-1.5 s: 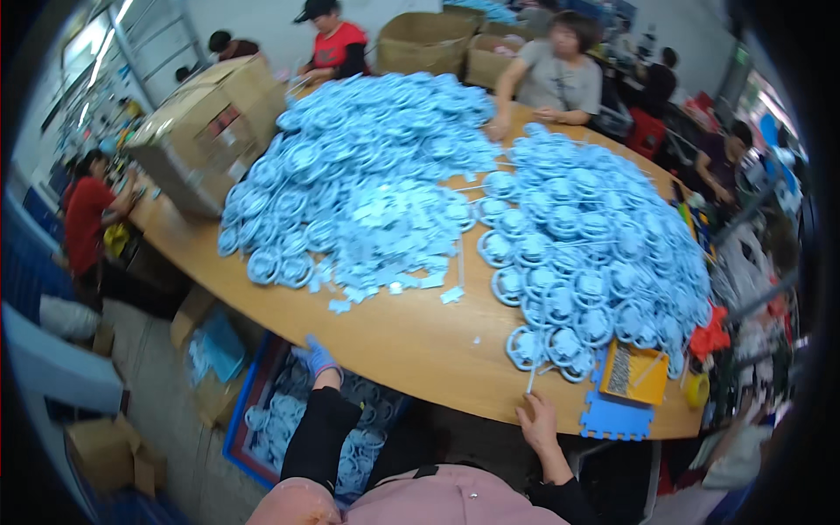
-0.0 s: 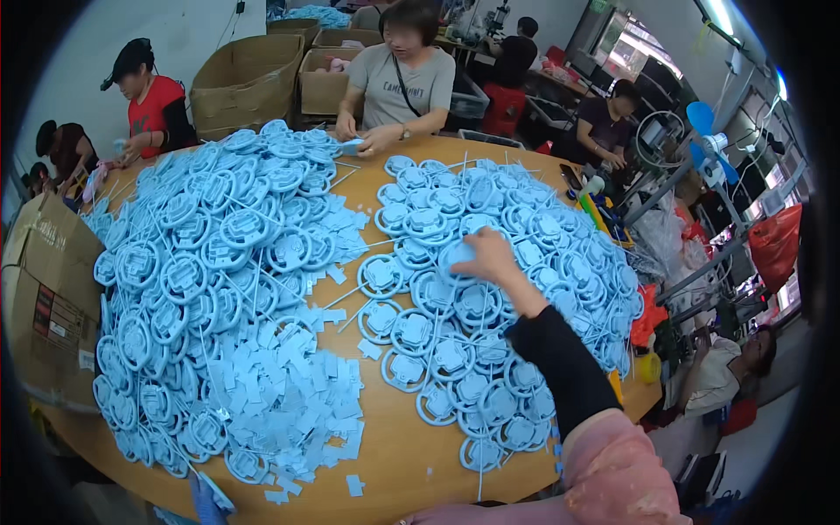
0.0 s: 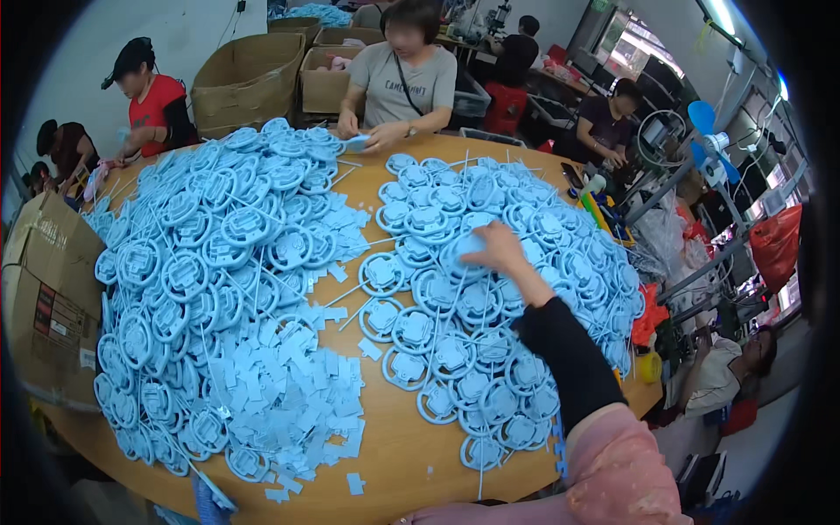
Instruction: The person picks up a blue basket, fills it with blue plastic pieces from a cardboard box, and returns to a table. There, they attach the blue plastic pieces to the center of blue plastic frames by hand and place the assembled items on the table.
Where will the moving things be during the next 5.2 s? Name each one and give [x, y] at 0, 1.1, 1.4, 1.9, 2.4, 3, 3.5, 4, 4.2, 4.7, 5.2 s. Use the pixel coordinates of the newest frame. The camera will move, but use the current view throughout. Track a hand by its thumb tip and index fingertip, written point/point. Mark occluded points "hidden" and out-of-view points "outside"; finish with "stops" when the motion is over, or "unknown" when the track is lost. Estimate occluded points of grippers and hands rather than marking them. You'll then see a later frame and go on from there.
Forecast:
blue ring frame with stem: [217, 495] [335, 436] [326, 436] [319, 424] [342, 420] [489, 322] hidden hidden hidden hidden hidden
small flat blue plastic cover: [370, 349] [358, 340] [359, 342] [333, 431] [343, 417] [491, 323] hidden hidden hidden hidden hidden
left hand: [201, 475]/[203, 466] [310, 438]/[316, 428] [297, 433]/[302, 425] [300, 415]/[303, 409] [350, 433]/[328, 398] [375, 421]/[322, 377] [344, 439]/[310, 396] outside unknown
right hand: [463, 260]/[473, 235] [368, 348]/[372, 340] [365, 346]/[371, 336] [340, 420]/[333, 413] [351, 408]/[347, 396] [503, 324]/[500, 323] [553, 332]/[540, 319] unknown

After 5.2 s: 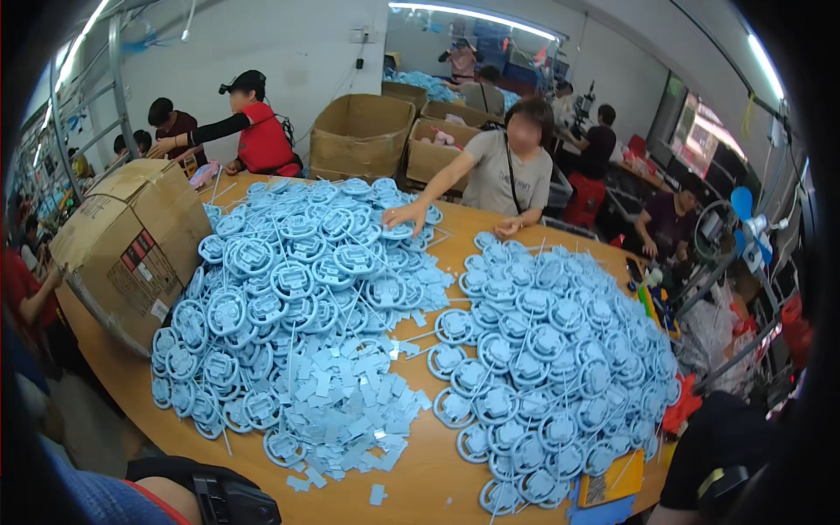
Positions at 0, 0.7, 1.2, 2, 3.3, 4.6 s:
blue ring frame with stem: hidden [386, 330] [386, 330] [420, 324] [344, 458] [361, 447]
left hand: outside/[474, 511] outside outside [387, 448]/[386, 437] [340, 460]/[339, 451] [373, 461]/[342, 432]

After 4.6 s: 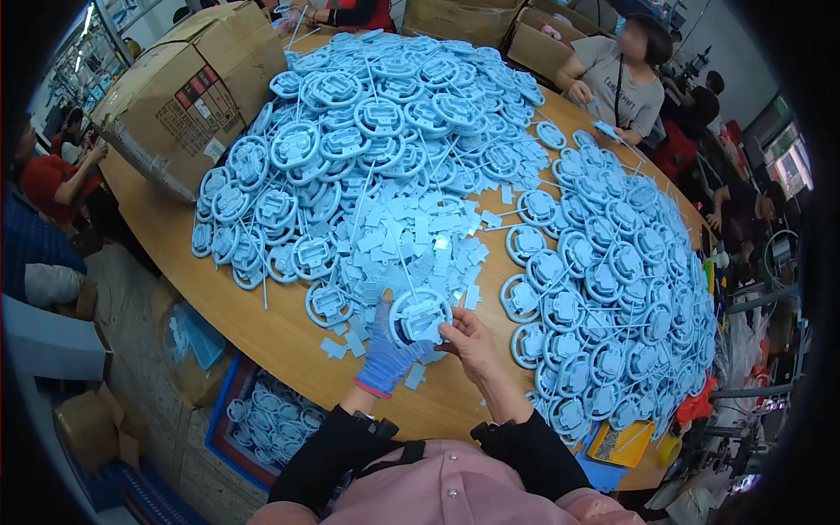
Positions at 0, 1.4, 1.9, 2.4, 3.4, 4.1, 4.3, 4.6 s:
blue ring frame with stem: [420, 318] [415, 318] [436, 327] [456, 309] [492, 275] stops
blue ring frame with stem: [329, 303] [329, 303] [329, 303] [329, 301] [450, 331] [457, 320] [462, 325] hidden
small flat blue plastic cover: hidden hidden hidden hidden [464, 341] [462, 324] hidden hidden
left hand: [429, 338]/[400, 296] [422, 331]/[400, 303] [443, 339]/[420, 311] [327, 297]/[299, 282] [449, 336]/[433, 310] [467, 345]/[446, 302] [447, 332]/[418, 288] [318, 260]/[291, 252]
right hand: [442, 324]/[440, 311] [437, 321]/[441, 317] [449, 335]/[454, 325] [486, 308]/[490, 294] [470, 345]/[470, 346] [470, 337]/[473, 323] [485, 329]/[490, 317] [561, 290]/[555, 285]

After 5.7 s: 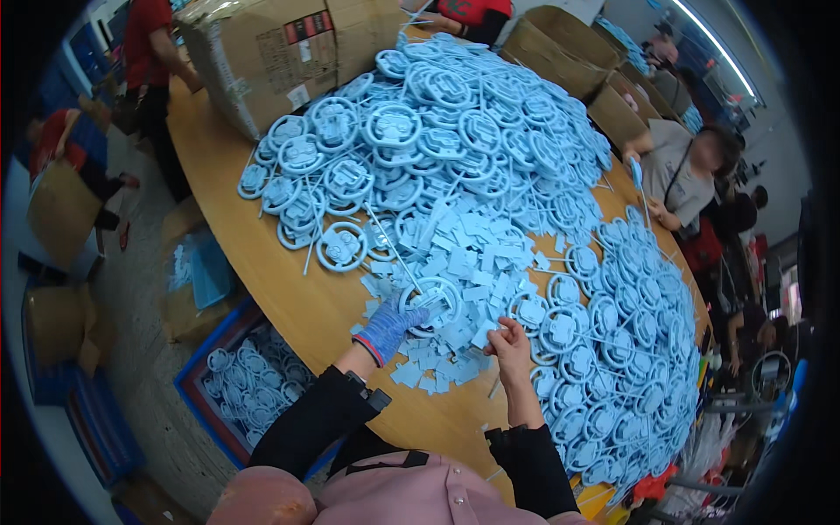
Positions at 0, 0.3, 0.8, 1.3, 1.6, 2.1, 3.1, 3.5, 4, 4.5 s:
blue ring frame with stem: [430, 304] [464, 319] [467, 331] [471, 351] [465, 353] hidden hidden hidden hidden hidden
small flat blue plastic cover: [484, 335] [473, 331] [466, 333] [470, 349] [462, 353] hidden hidden hidden hidden hidden
blue ring frame with stem: [343, 247] [343, 247] [343, 247] [343, 247] [343, 247] [348, 248] [437, 326] [440, 338] [457, 358] [474, 357]
small flat blue plastic cover: hidden hidden hidden hidden hidden hidden [447, 334] [447, 340] [458, 355] [472, 355]
left hand: [425, 309]/[423, 290] [459, 330]/[447, 305] [470, 352]/[457, 307] [475, 370]/[459, 322] [467, 380]/[446, 328] [355, 275]/[355, 229] [444, 320]/[449, 313] [443, 342]/[448, 327] [458, 369]/[464, 348] [472, 374]/[461, 340]
right hand: [490, 332]/[496, 323] [482, 331]/[486, 326] [481, 341]/[481, 328] [480, 361]/[483, 351] [470, 364]/[474, 352] [627, 374]/[622, 371] [454, 339]/[452, 325] [455, 351]/[455, 338] [460, 367]/[474, 341] [481, 365]/[487, 350]

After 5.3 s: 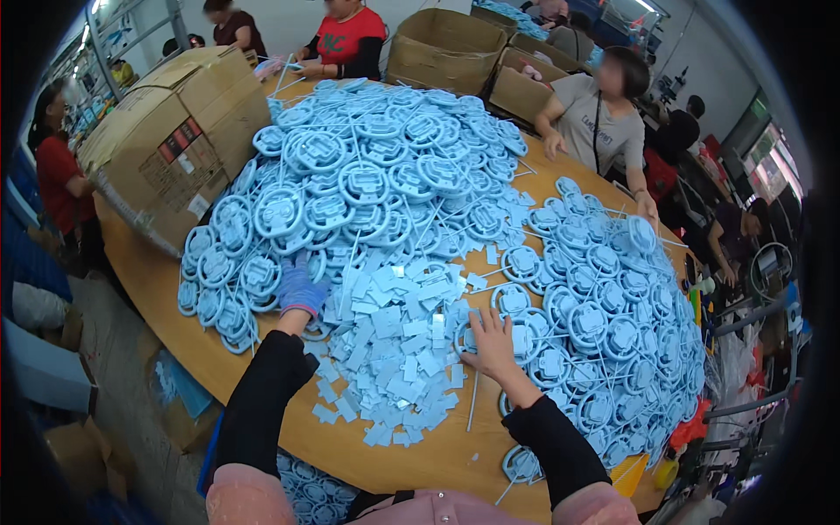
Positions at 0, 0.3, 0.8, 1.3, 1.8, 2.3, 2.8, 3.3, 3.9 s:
blue ring frame with stem: [474, 341] [505, 338] [488, 346] [472, 354] [475, 354] [478, 353] hidden hidden hidden
blue ring frame with stem: [306, 265] [292, 270] [280, 368] [314, 371] [343, 383] [335, 390] [339, 394] [329, 393] [342, 373]
left hand: [326, 280]/[304, 250] [295, 282]/[287, 257] [262, 366]/[275, 351] [286, 375]/[306, 359] [320, 383]/[335, 368] [315, 395]/[333, 381] [318, 400]/[335, 387] [313, 399]/[330, 384] [371, 376]/[388, 365]
right hand: [467, 348]/[473, 317] [498, 350]/[505, 319] [472, 323]/[476, 315] [461, 289]/[463, 276] [414, 321]/[423, 301] [479, 350]/[481, 341] [470, 359]/[472, 336] [475, 345]/[473, 337] [441, 395]/[445, 391]

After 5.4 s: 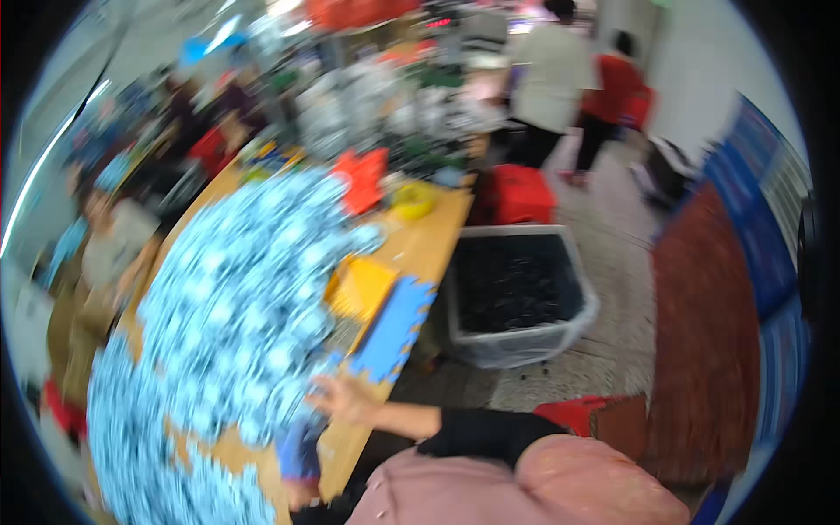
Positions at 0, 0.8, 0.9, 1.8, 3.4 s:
blue ring frame with stem: [299, 409] [302, 412] [309, 416] [302, 429] hidden
small flat blue plastic cover: hidden [305, 412] [311, 416] [302, 429] hidden
left hand: [302, 423]/[295, 404] [296, 419]/[274, 412] [298, 422]/[282, 416] [329, 485]/[300, 487] unknown
right hand: [306, 400]/[308, 381] [298, 416]/[300, 404] [302, 415]/[306, 402] [386, 368]/[387, 366] [543, 243]/[568, 230]

